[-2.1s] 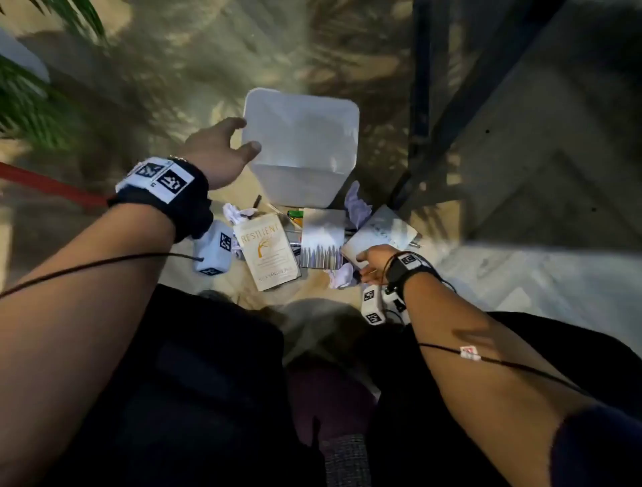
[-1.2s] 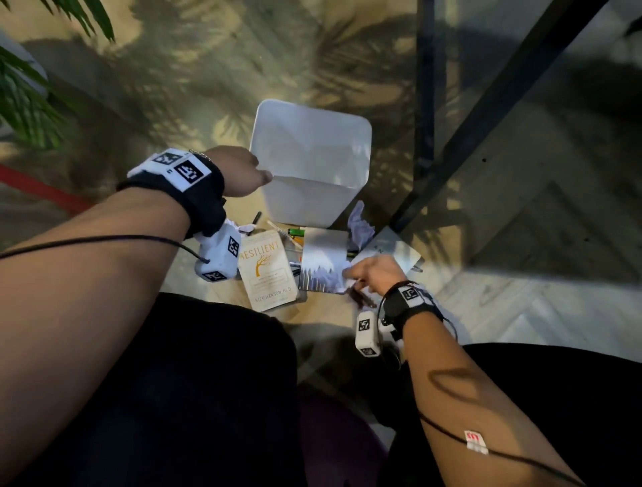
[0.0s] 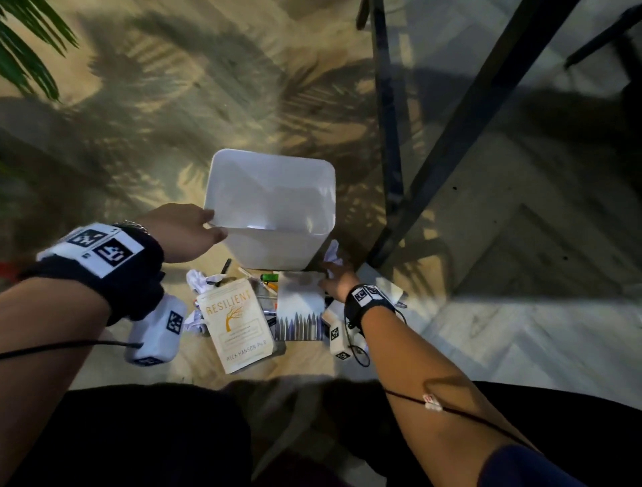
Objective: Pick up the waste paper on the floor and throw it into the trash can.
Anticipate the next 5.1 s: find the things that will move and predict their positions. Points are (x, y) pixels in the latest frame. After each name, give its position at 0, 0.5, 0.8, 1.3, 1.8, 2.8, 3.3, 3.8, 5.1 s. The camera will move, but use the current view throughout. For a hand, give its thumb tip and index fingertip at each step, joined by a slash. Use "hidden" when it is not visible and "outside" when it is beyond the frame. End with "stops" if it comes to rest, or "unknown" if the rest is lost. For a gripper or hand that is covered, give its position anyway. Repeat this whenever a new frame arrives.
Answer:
pale Anxiety book: (379, 289) (379, 289) (379, 289) (379, 289) (379, 289) (379, 289) (369, 300) (365, 304) (305, 323)
long crumpled paper: (332, 252) (332, 252) (326, 262) (389, 190) hidden hidden hidden hidden hidden
crumpled white paper: (339, 273) (339, 273) (339, 273) (339, 273) (339, 273) (374, 217) (273, 204) hidden hidden
crumpled white paper: (374, 347) (374, 347) (374, 347) (374, 347) hidden hidden hidden hidden (399, 354)
left hand: (228, 223)/(214, 205) (230, 224)/(213, 207) (234, 224)/(213, 209) (236, 225)/(209, 225) (231, 224)/(210, 225) (220, 217)/(217, 201) (222, 223)/(209, 223) (224, 218)/(209, 222) (224, 218)/(213, 217)
right hand: (321, 282)/(320, 265) (335, 285)/(336, 245) (327, 300)/(329, 292) (374, 219)/(385, 209) (354, 217)/(354, 214) (365, 236)/(370, 230) (353, 203)/(367, 194) (362, 314)/(368, 325) (371, 345)/(370, 342)

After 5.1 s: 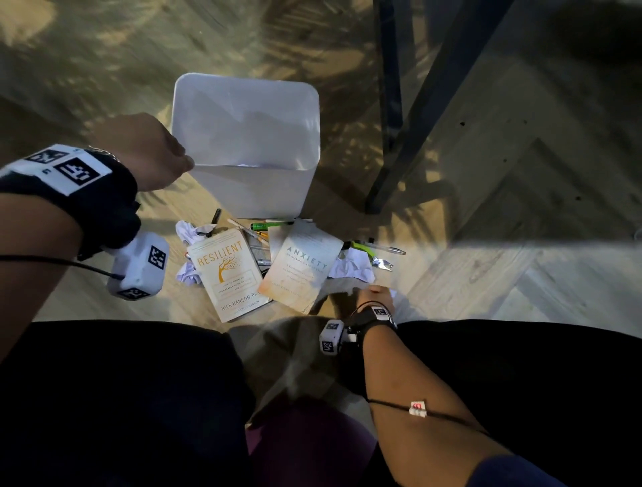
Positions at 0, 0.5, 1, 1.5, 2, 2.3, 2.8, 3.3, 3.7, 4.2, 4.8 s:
pale Anxiety book: (301, 266) (301, 266) (301, 266) (301, 266) (301, 266) (301, 266) (300, 265) (331, 253) (370, 262) (378, 259) (378, 259)
card with pencil picture: (278, 237) (278, 237) (278, 237) (278, 237) (278, 237) (278, 237) (278, 237) (278, 237) (278, 237) (282, 258) (317, 241)
crumpled white paper: (392, 296) (301, 38) hidden hidden hidden hidden hidden hidden hidden hidden hidden
crumpled white paper: (352, 265) (352, 265) (352, 265) (351, 257) (318, 160) (169, 96) hidden hidden hidden hidden hidden
left hand: (193, 155)/(182, 155) (191, 159)/(179, 163) (192, 157)/(181, 158) (194, 153)/(182, 150) (191, 159)/(174, 166) (185, 159)/(169, 168) (189, 157)/(177, 161) (191, 155)/(179, 158) (198, 156)/(179, 167) stops
right hand: (366, 290)/(366, 288) (290, 90)/(304, 43) (359, 250)/(360, 249) (338, 273)/(339, 267) (364, 170)/(371, 155) (271, 121)/(288, 83) (307, 273)/(313, 278) (350, 256)/(347, 263) (388, 252)/(400, 253) (302, 275)/(306, 278) (351, 254)/(359, 250)

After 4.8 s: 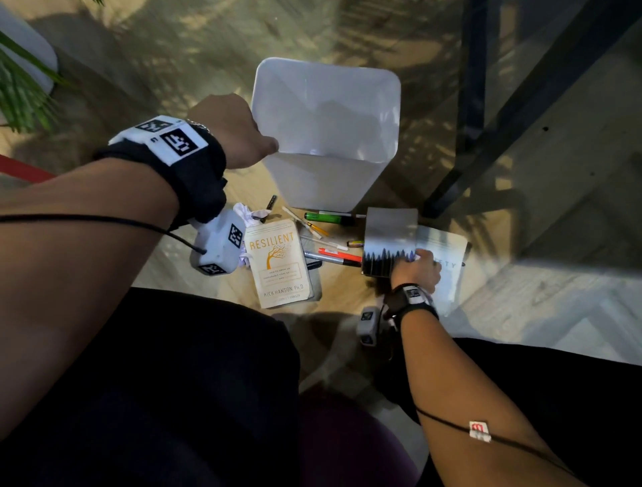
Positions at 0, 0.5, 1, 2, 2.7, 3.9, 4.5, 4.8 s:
cream Resilient book: (278, 263) (274, 264) (342, 272) (343, 260) stops
card with pencil picture: (389, 242) (394, 226) stops
crumpled white paper: (249, 214) (249, 214) (249, 214) (249, 214) (249, 214) (280, 165) hidden hidden
left hand: (279, 141)/(255, 148) (278, 141)/(254, 149) (265, 141)/(245, 149) (273, 139)/(249, 147) (254, 143)/(248, 149) (223, 129)/(253, 114) (219, 131)/(250, 105) (215, 138)/(252, 118)
right hand: (405, 258)/(414, 254) (289, 279)/(312, 274) (360, 293)/(359, 286) (289, 266)/(288, 255) (315, 121)/(329, 101) (298, 174)/(303, 158) (243, 247)/(240, 247) (232, 283)/(225, 259)

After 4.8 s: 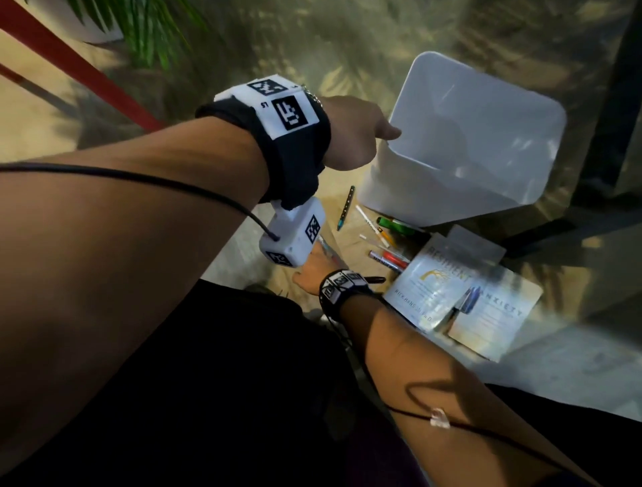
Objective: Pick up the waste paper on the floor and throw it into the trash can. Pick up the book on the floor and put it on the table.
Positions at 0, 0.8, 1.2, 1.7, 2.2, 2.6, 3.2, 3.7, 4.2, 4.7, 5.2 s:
cream Resilient book: (431, 282) (431, 282) (431, 282) (438, 285) (431, 285) (479, 315) hidden hidden hidden hidden hidden
crumpled white paper: hidden (556, 155) (494, 183) hidden hidden hidden hidden hidden hidden hidden hidden
left hand: (360, 132)/(400, 117) (395, 136)/(399, 129) (396, 147)/(410, 126) (390, 148)/(407, 126) (397, 145)/(419, 103) (543, 217)/(546, 188) unknown
right hand: (296, 273)/(292, 244) (523, 149)/(520, 191) (582, 152)/(553, 178) (444, 308)/(440, 316) (428, 306)/(429, 305) (490, 331)/(480, 322) unknown

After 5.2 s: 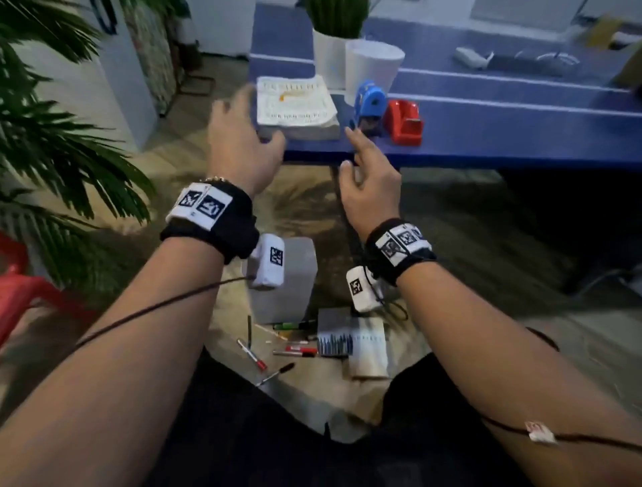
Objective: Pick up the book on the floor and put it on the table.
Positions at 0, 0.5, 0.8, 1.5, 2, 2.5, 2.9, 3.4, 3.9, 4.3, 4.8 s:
pale Anxiety book: (368, 347) (368, 347) (368, 347) (380, 332) (382, 300) (368, 235) (303, 13) (295, 82) (296, 82) (298, 84) (310, 104)
left hand: (277, 130)/(258, 95) (361, 313)/(356, 314) (363, 364)/(354, 373) (370, 352)/(365, 368) (373, 305)/(365, 311) (359, 282)/(340, 225) (300, 78)/(280, 32) (274, 129)/(271, 99) (270, 123)/(266, 104) (274, 128)/(265, 108) (316, 174)/(312, 158)
right hand: (351, 164)/(351, 133) (389, 324)/(390, 326) (386, 358)/(388, 367) (379, 346)/(383, 343) (388, 315)/(390, 304) (378, 249)/(361, 236) (349, 31)/(331, 25) (330, 127)/(319, 104) (342, 123)/(329, 107) (340, 128)/(330, 107) (370, 181)/(366, 173)

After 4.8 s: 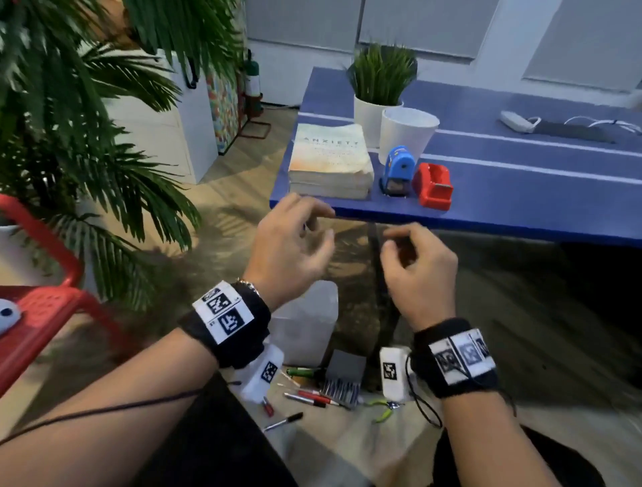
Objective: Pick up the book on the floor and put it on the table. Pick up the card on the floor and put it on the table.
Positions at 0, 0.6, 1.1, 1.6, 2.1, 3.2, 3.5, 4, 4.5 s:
card with pencil picture: (343, 379) (343, 379) (349, 374) (353, 373) (392, 328) (332, 146) stops
left hand: (333, 233)/(331, 218) (340, 376)/(336, 379) (338, 394)/(330, 393) (337, 375)/(341, 373) (383, 321)/(373, 320) (313, 175)/(310, 150) (309, 166)/(304, 156) (303, 163)/(298, 158) (304, 164)/(302, 161)
right hand: (389, 243)/(385, 235) (378, 392)/(380, 393) (353, 398)/(352, 393) (357, 384)/(358, 383) (402, 312)/(399, 322) (354, 175)/(363, 157) (370, 173)/(357, 168) (367, 176)/(346, 167) (363, 184)/(345, 163)

